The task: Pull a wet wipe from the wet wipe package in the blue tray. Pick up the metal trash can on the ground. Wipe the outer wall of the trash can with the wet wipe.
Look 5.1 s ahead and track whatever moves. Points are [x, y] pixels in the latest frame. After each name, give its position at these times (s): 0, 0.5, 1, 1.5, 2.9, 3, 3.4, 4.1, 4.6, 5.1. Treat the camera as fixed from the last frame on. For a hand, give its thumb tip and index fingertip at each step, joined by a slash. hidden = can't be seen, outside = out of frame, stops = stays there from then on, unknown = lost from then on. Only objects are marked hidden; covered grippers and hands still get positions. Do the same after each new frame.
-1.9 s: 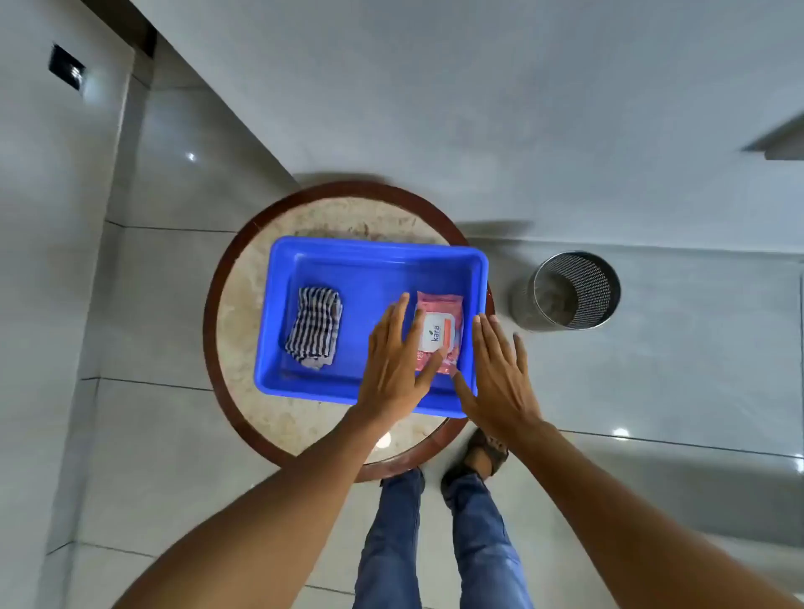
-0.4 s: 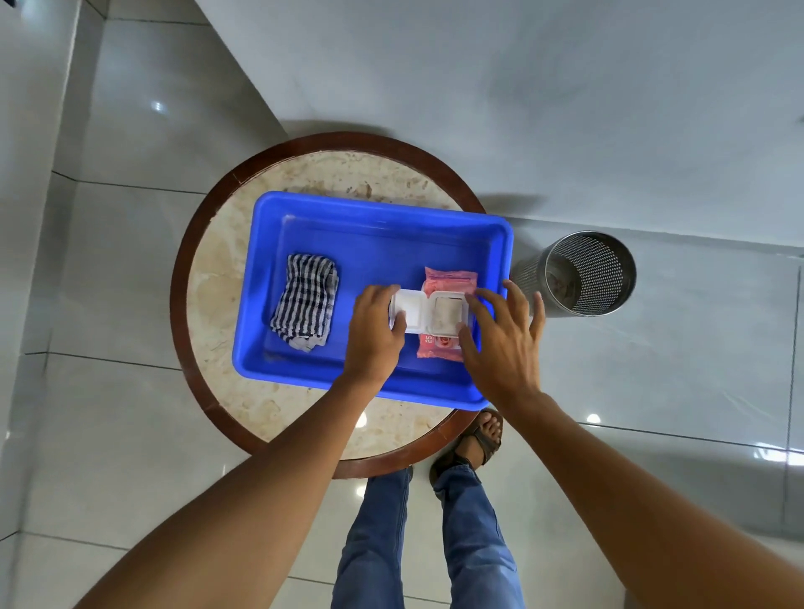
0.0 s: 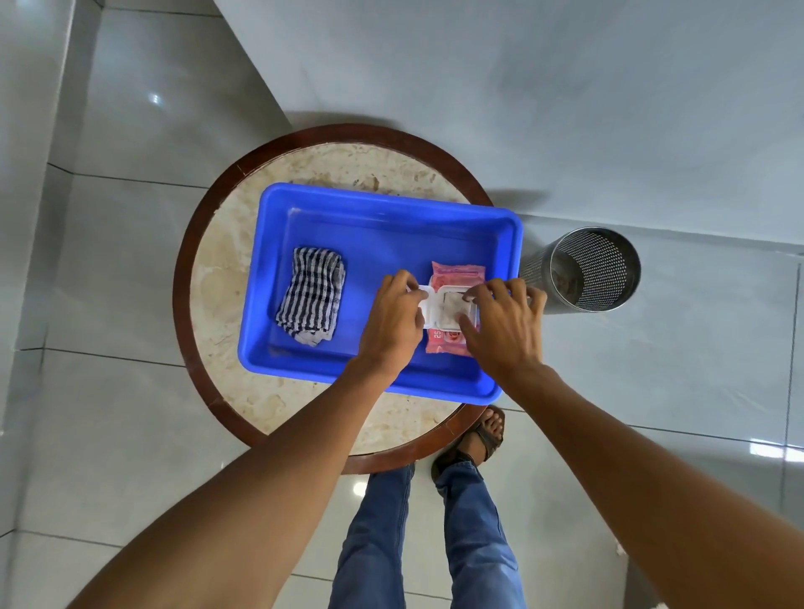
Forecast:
white wet wipe: [450, 305] [462, 294] [611, 294] [703, 332] [674, 384] [688, 370] [690, 308] [710, 323] [668, 350] [693, 344]
perforated metal trash can: [585, 271] [585, 271] [585, 271] [585, 271] [597, 275] [601, 287] [634, 323] [665, 306] [687, 308] [672, 311]
left hand: [413, 312]/[420, 294] [445, 291]/[453, 269] [600, 284]/[610, 276] [687, 327]/[694, 317] [614, 294]/[612, 293] [618, 293]/[616, 291] [656, 317]/[666, 313] [687, 332]/[704, 324] [695, 348]/[724, 341] [707, 352]/[717, 348]
right hand: [463, 315]/[477, 302] [474, 304]/[484, 297] [624, 300]/[631, 285] [734, 339]/[720, 327] [678, 388]/[676, 380] [693, 373]/[693, 362] [686, 316]/[688, 299] [721, 330]/[713, 312] [682, 351]/[654, 346] [698, 347]/[684, 333]

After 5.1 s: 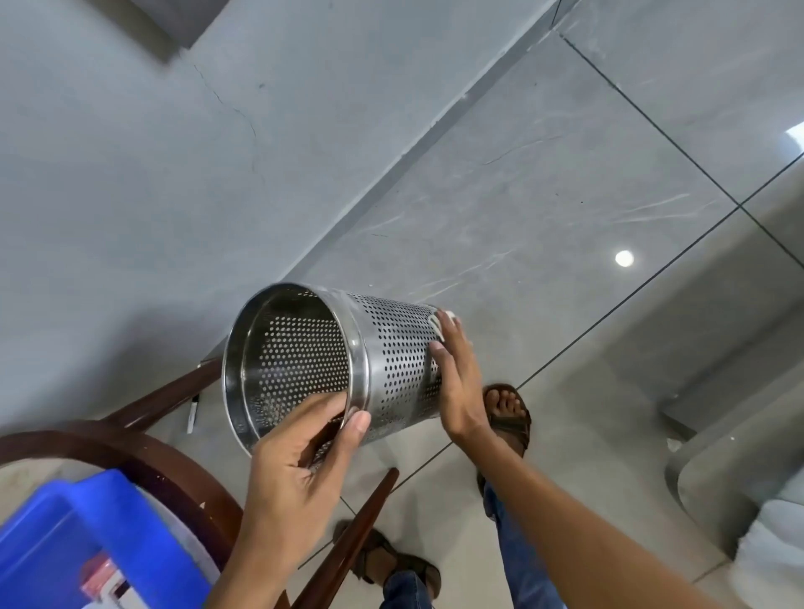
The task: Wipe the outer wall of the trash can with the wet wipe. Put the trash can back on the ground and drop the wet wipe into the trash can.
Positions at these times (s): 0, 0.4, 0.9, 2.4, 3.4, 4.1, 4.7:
white wet wipe: [442, 323] [391, 310] [464, 310] [445, 309] [448, 312] [477, 318] [482, 320]
perforated metal trash can: [337, 365] [354, 351] [347, 366] [313, 378] [319, 351] [332, 315] [322, 330]
left hand: [361, 425]/[372, 403] [354, 436]/[353, 403] [379, 469]/[380, 430] [391, 440]/[382, 397] [348, 459]/[339, 424] [356, 387]/[357, 366] [350, 385]/[351, 365]
right hand: [434, 337]/[437, 307] [398, 337]/[390, 288] [459, 312]/[460, 288] [433, 307]/[439, 294] [444, 307]/[438, 310] [487, 320]/[479, 320] [492, 320]/[486, 319]

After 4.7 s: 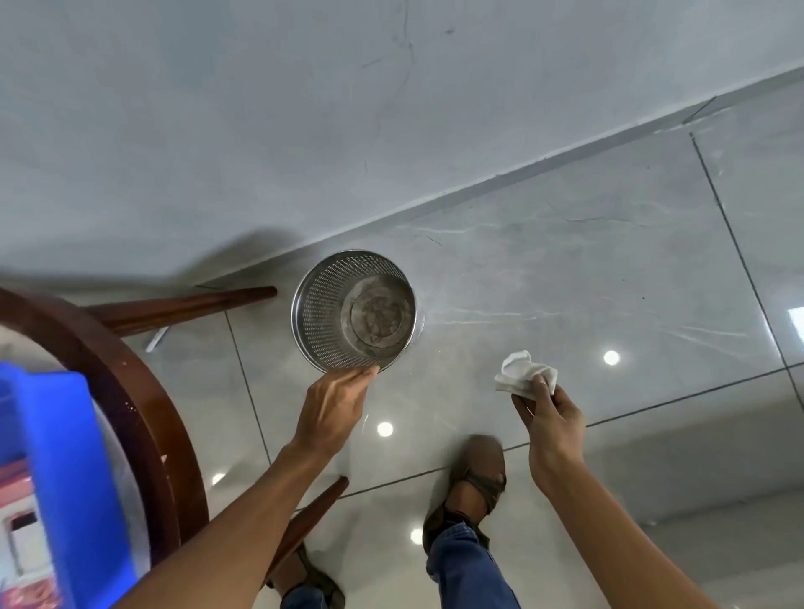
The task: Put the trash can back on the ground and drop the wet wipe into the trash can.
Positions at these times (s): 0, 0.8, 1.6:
white wet wipe: [524, 375] [353, 354] [343, 321]
perforated metal trash can: [356, 313] [306, 320] [306, 320]
left hand: [359, 383]/[370, 363] [326, 363]/[330, 351] [271, 418]/[278, 410]
right hand: [537, 380]/[527, 375] [371, 349]/[369, 339] [344, 320]/[362, 313]

